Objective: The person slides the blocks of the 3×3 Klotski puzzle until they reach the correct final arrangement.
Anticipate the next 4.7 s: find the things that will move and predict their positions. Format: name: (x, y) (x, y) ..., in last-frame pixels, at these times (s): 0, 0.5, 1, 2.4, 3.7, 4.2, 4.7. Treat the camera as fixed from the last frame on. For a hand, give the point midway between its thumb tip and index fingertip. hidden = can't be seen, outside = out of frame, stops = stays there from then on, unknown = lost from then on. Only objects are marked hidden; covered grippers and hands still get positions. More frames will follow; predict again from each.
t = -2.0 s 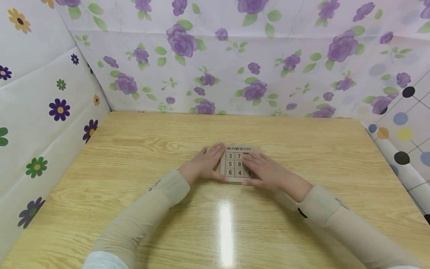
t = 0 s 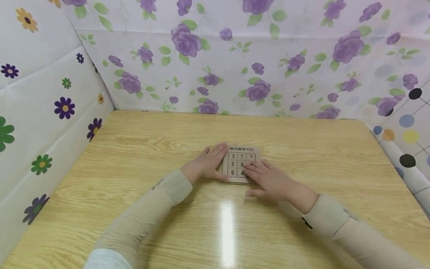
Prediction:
right hand: (242, 179) (245, 183) (239, 182) (231, 175) (230, 174) (235, 170) (228, 169)

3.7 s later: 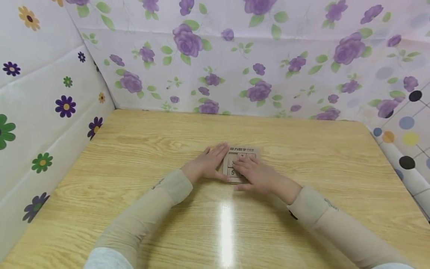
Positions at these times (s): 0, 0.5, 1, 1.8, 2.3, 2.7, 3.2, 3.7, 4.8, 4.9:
wooden tile numbered 2: (251, 156) hidden hidden (248, 157) (242, 157) stops
right hand: (231, 174) (235, 170) (228, 169) (240, 169) (240, 171) (247, 175) (246, 172) (247, 180) (248, 186) (248, 184)

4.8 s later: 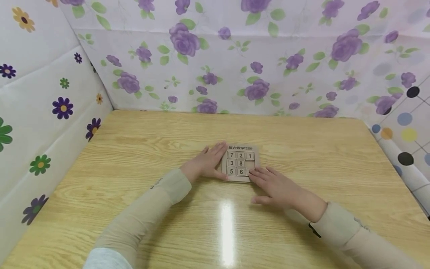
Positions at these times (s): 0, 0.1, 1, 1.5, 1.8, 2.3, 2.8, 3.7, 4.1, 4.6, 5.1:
wooden tile numbered 3: (232, 163) (232, 163) (232, 163) (232, 163) (232, 163) (232, 163) (232, 163) (231, 172) stops
wooden tile numbered 5: (231, 171) (231, 171) (231, 171) (231, 171) (235, 171) (241, 172) stops

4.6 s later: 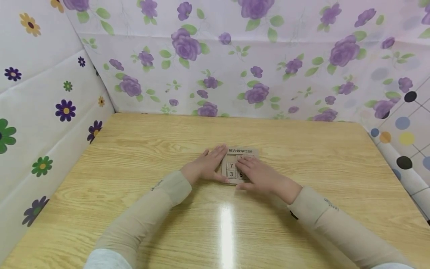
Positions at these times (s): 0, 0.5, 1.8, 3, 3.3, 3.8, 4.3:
wooden tile numbered 2: (241, 158) (236, 158) (232, 158) stops
wooden tile numbered 6: hidden hidden hidden (250, 175) (250, 175) (250, 167) (250, 166)
right hand: (233, 174) (228, 171) (234, 171) (243, 173) (246, 182) (247, 178) (238, 184)

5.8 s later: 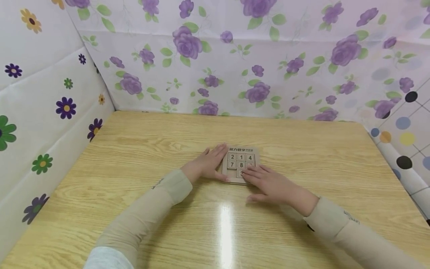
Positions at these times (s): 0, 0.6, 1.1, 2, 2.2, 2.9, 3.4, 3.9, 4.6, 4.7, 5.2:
wooden tile numbered 1: (242, 157) (242, 157) (242, 157) (242, 157) (242, 157) (240, 158) (233, 157) stops
wooden tile numbered 4: (251, 158) (251, 158) (251, 158) (251, 158) (251, 158) hidden hidden (250, 158) (242, 157) stops
wooden tile numbered 7: (232, 164) (232, 165) (233, 173) stops
right hand: (242, 184) (229, 176) (229, 183) (229, 178) (229, 177) (231, 171) (227, 170) (239, 167) (236, 167) (235, 167) (245, 169)

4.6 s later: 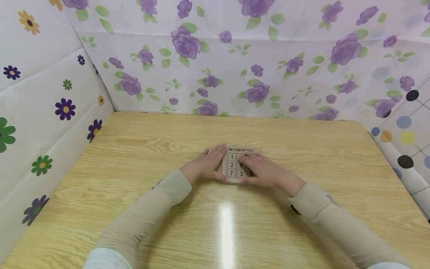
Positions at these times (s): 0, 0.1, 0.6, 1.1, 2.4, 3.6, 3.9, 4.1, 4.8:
wooden tile numbered 3: (241, 173) (241, 173) (241, 173) (241, 173) (241, 173) (250, 174) (251, 174) (251, 174) hidden
wooden tile numbered 5: (251, 174) (251, 174) (251, 174) (251, 174) (250, 167) stops
right hand: (236, 167) (235, 167) (244, 170) (246, 170) (247, 178) (247, 185) (246, 179) (240, 175) (241, 184)

